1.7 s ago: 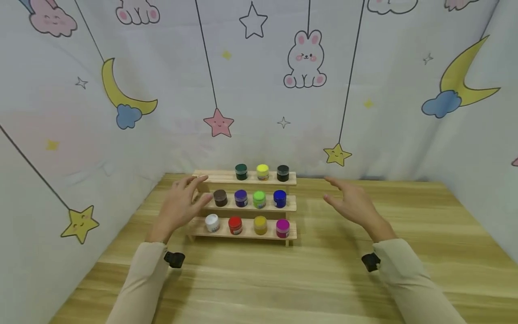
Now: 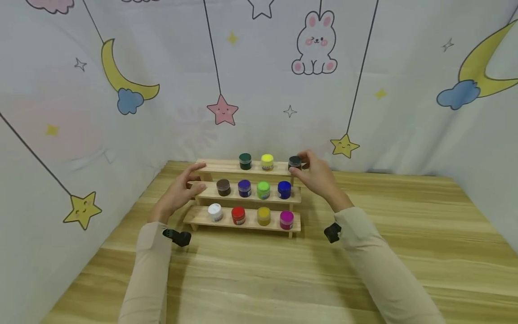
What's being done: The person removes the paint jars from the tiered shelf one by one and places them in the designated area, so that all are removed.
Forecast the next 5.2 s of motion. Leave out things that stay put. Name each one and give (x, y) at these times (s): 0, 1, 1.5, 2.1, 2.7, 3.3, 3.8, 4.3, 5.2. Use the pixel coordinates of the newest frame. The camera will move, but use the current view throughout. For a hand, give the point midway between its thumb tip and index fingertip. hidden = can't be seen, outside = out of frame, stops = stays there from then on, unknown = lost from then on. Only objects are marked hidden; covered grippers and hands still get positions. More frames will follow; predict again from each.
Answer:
black paint jar: (295, 164) (316, 185) (317, 198) stops
bright yellow paint jar: (267, 162) (267, 162) (267, 162) (267, 162) (267, 162) (265, 162) (271, 159) (302, 162) (338, 190)
right hand: (288, 164) (308, 184) (310, 197) (311, 187) (285, 162) (260, 160) (265, 159) (294, 161) (329, 189)

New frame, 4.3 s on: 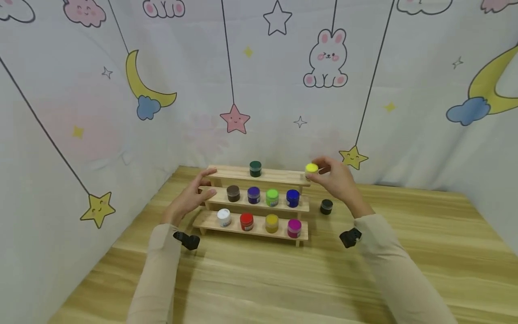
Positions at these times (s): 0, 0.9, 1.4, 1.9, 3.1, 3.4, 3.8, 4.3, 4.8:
bright yellow paint jar: (312, 170) (347, 199) (347, 208) (349, 208) hidden hidden (347, 206) stops
right hand: (304, 169) (338, 197) (338, 207) (340, 205) (294, 171) (282, 169) (266, 169) (253, 167) (251, 167)

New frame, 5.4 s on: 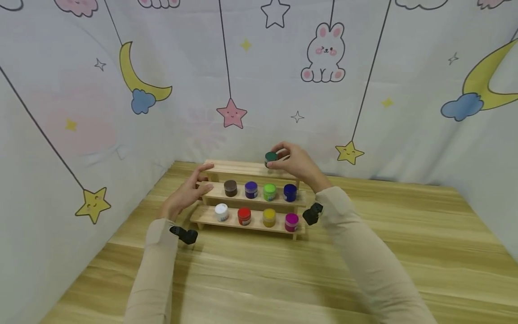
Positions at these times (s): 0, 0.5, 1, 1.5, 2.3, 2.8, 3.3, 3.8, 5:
dark green paint jar: (271, 159) (301, 162) (330, 170) (351, 181) (359, 200) (366, 204) stops
right hand: (265, 160) (294, 161) (324, 169) (344, 179) (353, 198) (360, 202) (360, 195) (335, 181) (282, 189)

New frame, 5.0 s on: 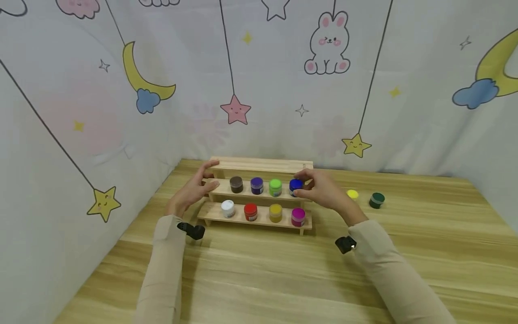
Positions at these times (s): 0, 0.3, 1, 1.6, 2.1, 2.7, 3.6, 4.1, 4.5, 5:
blue paint jar: (296, 187) (297, 187) (315, 188) (329, 196) (333, 207) (332, 211) stops
right hand: (289, 185) (290, 186) (308, 187) (321, 194) (326, 205) (325, 210) (327, 196) (300, 189) (287, 187) (277, 185)

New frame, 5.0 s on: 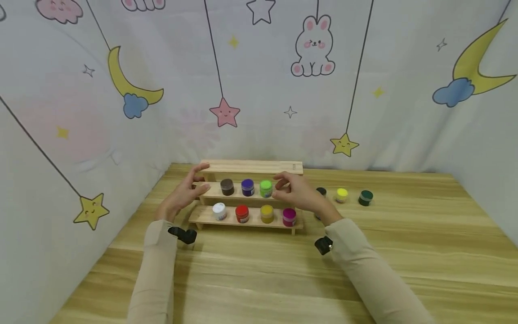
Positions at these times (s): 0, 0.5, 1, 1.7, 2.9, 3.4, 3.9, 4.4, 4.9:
light green paint jar: (266, 188) (266, 188) (272, 190) (303, 186) (340, 209) (339, 212) (342, 212) stops
right hand: (268, 185) (262, 185) (267, 188) (298, 185) (333, 207) (332, 211) (336, 212) (341, 191) (277, 180)

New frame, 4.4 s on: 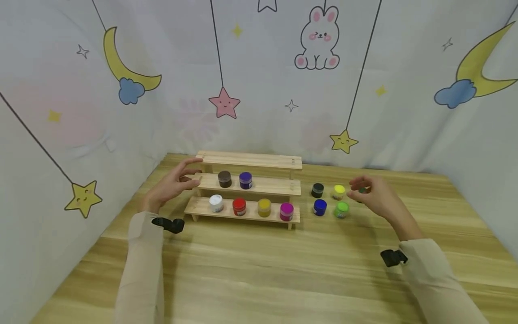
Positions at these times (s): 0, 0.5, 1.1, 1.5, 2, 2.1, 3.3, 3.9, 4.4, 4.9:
purple paint jar: (245, 180) (245, 180) (245, 180) (251, 182) (276, 186) (281, 186) (353, 198) (367, 212) stops
right hand: (339, 188) (276, 175) (241, 178) (245, 180) (270, 183) (275, 184) (345, 196) (358, 208) (359, 209) (353, 197)

